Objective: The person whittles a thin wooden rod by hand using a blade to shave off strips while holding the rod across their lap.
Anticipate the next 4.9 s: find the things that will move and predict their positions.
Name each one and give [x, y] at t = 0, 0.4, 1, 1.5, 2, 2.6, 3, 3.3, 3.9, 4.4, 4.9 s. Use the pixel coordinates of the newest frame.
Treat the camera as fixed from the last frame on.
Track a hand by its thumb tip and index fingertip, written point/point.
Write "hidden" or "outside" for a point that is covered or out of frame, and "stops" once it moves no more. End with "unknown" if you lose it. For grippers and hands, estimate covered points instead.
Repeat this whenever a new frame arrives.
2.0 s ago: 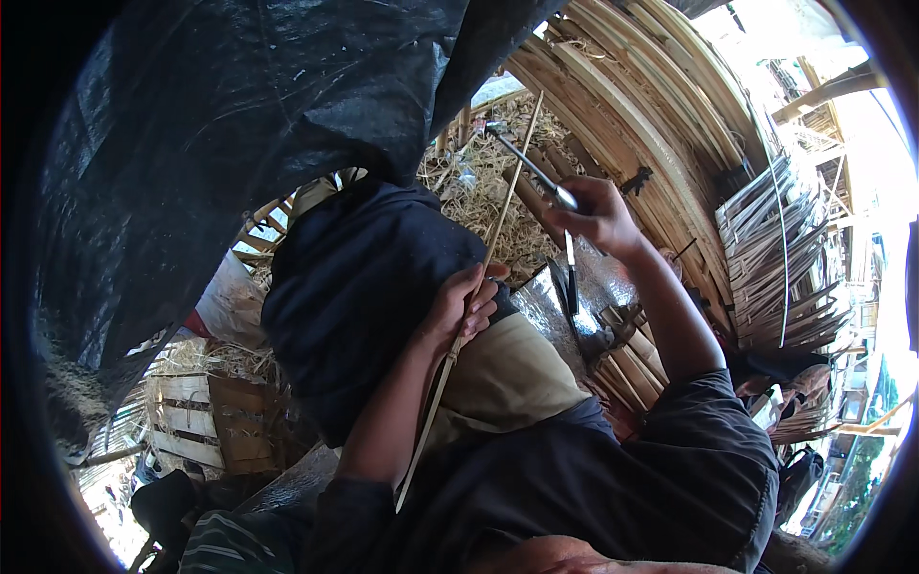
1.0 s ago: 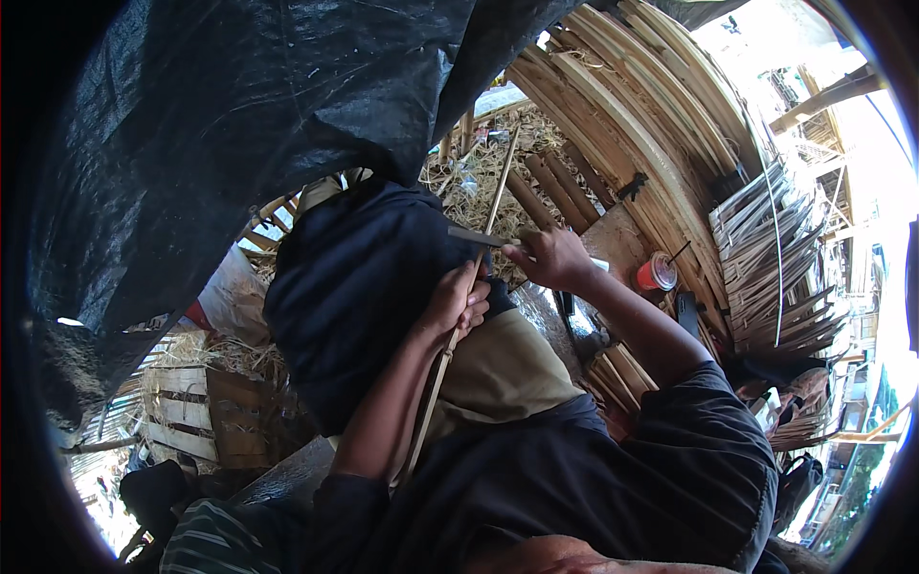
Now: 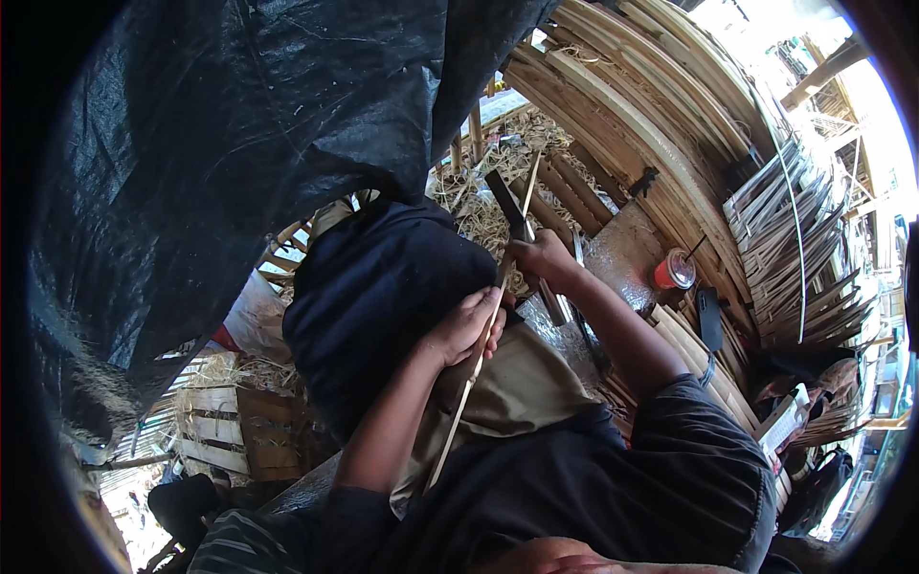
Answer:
thin bamboo rod: [481, 349] [457, 323] [393, 291] [459, 346] [473, 349] [455, 360] [450, 370] [451, 367] [455, 369] [461, 368] [462, 371]
flat-bladed knife with metal handle: [521, 230] [533, 206] [512, 215] [533, 239] [551, 258] [532, 276] [520, 285] [550, 252] [525, 282] [540, 258] [524, 279]
left hand: [498, 289]/[511, 304] [438, 375]/[429, 347] [503, 533]/[521, 511] [478, 266]/[511, 290] [512, 279]/[531, 288] [496, 285]/[508, 296] [492, 291]/[502, 303] [492, 289]/[503, 298] [496, 300]/[508, 309] stops
right hand: [507, 241]/[513, 259] [514, 211]/[519, 220] [494, 214]/[496, 222] [512, 240]/[510, 251] [539, 247]/[533, 269] [530, 278]/[556, 300] [520, 292]/[548, 290] [543, 248]/[571, 260] [522, 283]/[558, 294] [532, 256]/[567, 272] [521, 283]/[559, 289]

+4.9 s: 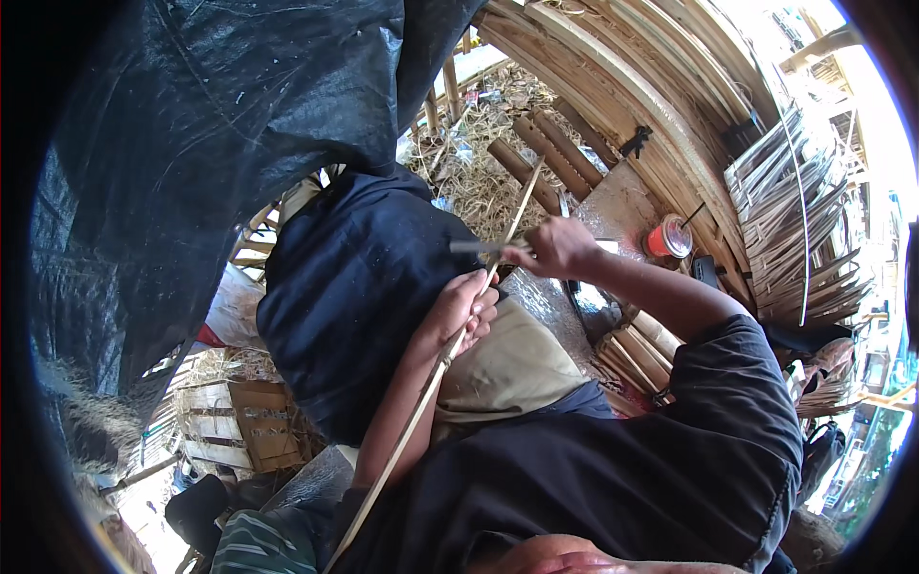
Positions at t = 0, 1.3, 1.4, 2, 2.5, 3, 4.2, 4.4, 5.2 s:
thin bamboo rod: [447, 356] [440, 359] [440, 358] [439, 351] [434, 355] [432, 348] [419, 360] stops
flat-bladed knife with metal handle: [510, 248] [536, 203] [529, 211] [559, 159] [537, 176] [531, 174] [545, 190] [531, 200] [540, 210]
right hand: [507, 254]/[548, 258] [527, 198]/[555, 211] [523, 208]/[554, 222] [554, 167]/[564, 172] [539, 175]/[562, 200] [527, 172]/[555, 198] [538, 192]/[560, 227] [535, 197]/[554, 230] [538, 204]/[555, 243]

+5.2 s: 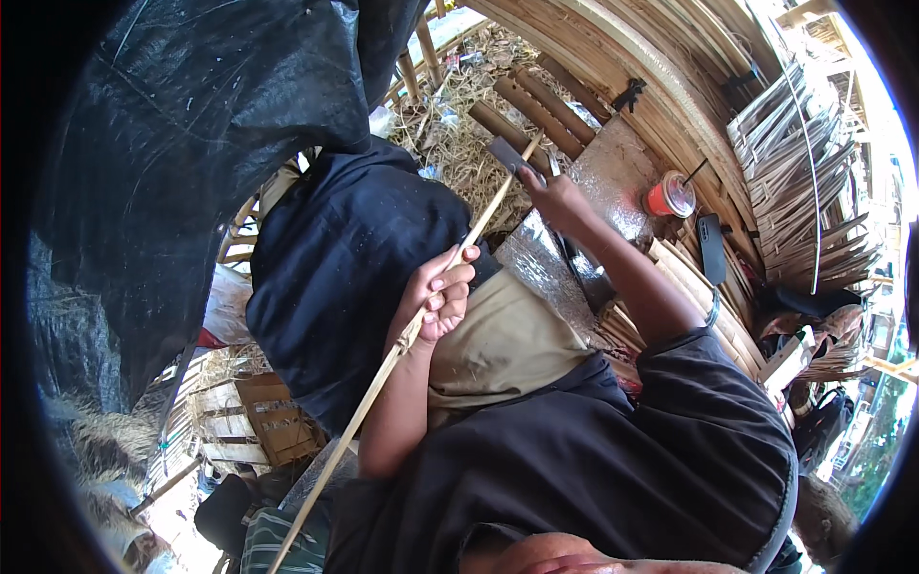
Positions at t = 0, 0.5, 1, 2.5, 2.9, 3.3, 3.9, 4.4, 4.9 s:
thin bamboo rod: [404, 342] [408, 341] [411, 342] [423, 341] [421, 339] [426, 341] [435, 355] [427, 355] [425, 352]
flat-bladed knife with metal handle: [528, 174] [526, 180] [524, 173] [512, 197] [473, 222] [534, 168] [533, 180] [547, 179] [548, 170]
left hand: [456, 247]/[467, 255] [459, 245]/[469, 256] [459, 244]/[470, 255] [464, 246]/[480, 259] [465, 247]/[465, 271] [469, 244]/[486, 257] [480, 255]/[490, 274] [476, 255]/[489, 273] [471, 252]/[486, 269]
right hand: [526, 167]/[548, 207] [524, 174]/[551, 214] [515, 177]/[541, 209] [525, 188]/[540, 224] [486, 204]/[495, 252] [523, 168]/[553, 200] [537, 178]/[566, 213] [549, 178]/[578, 214] [543, 170]/[574, 206]

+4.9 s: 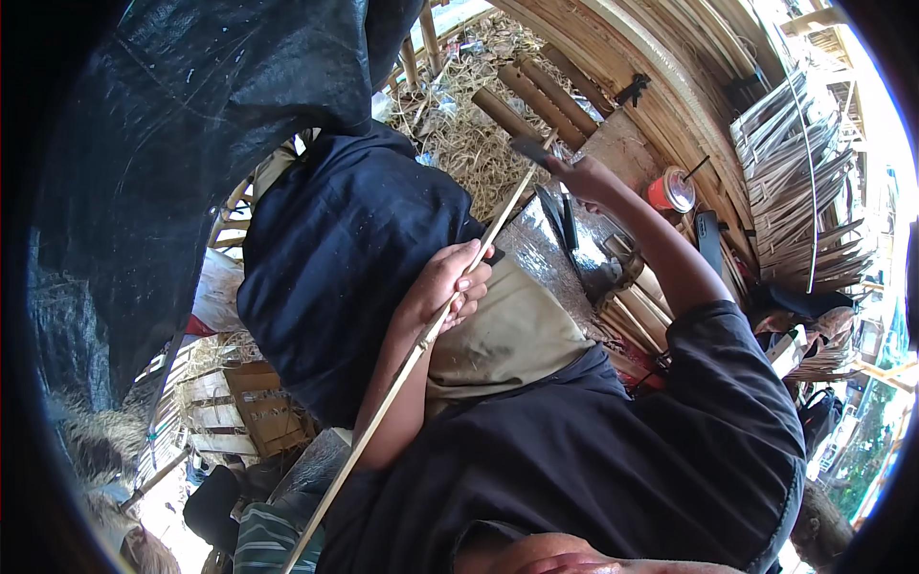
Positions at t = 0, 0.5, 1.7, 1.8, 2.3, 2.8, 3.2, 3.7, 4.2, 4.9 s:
thin bamboo rod: [425, 340] [423, 338] [409, 330] [402, 330] [404, 331] [414, 327] [417, 332] [420, 333] stops
flat-bladed knife with metal handle: [549, 161] [531, 170] [547, 162] [533, 174] [541, 173] [535, 170] [541, 168] [533, 180] [528, 179] [544, 175]
right hand: [544, 160]/[573, 197] [532, 165]/[563, 204] [540, 168]/[560, 208] [533, 173]/[557, 214] [540, 175]/[562, 210] [535, 176]/[559, 213] [544, 168]/[567, 205] [545, 171]/[560, 205] [536, 176]/[553, 209] [540, 175]/[556, 211]

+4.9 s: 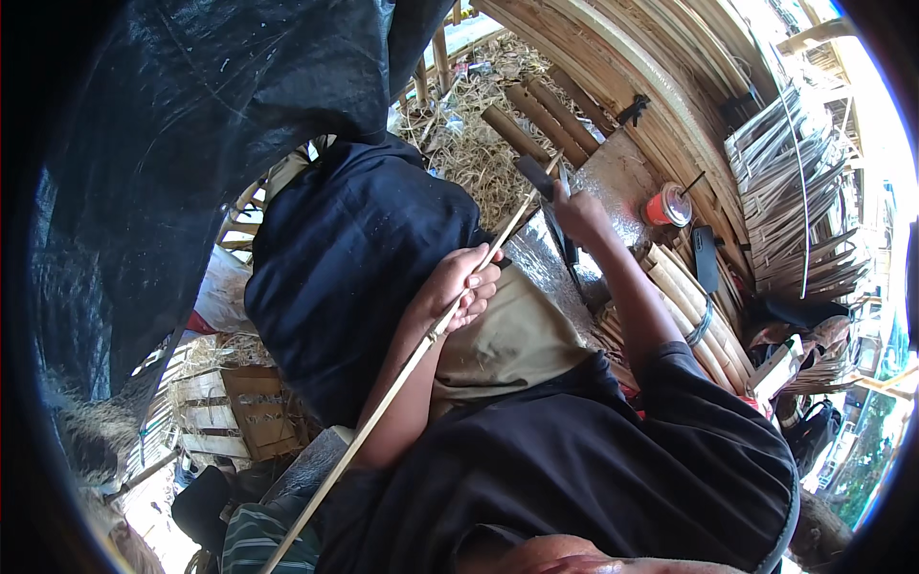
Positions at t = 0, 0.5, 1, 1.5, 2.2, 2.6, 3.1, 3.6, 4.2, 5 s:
flat-bladed knife with metal handle: [550, 189] [558, 194] [546, 197] [528, 205] [542, 230] [542, 129] [549, 167] [551, 186] [561, 185] [565, 186]
right hand: [546, 189]/[560, 224] [557, 193]/[565, 231] [559, 193]/[571, 229] [530, 202]/[554, 248] [538, 199]/[564, 256] [538, 123]/[549, 147] [543, 168]/[573, 197] [547, 186]/[575, 207] [559, 189]/[586, 219] [559, 188]/[583, 223]

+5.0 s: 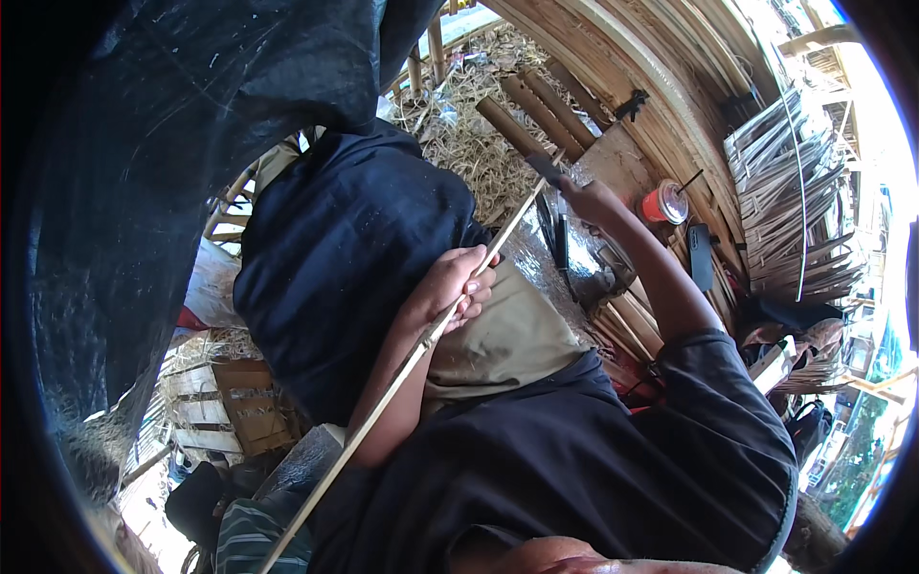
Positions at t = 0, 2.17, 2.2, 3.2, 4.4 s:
thin bamboo rod: [428, 339] [406, 331] [406, 327] [399, 327] [409, 331]
left hand: [482, 245]/[494, 263] [470, 239]/[481, 251] [469, 237]/[479, 248] [467, 240]/[478, 250] [472, 239]/[486, 255]

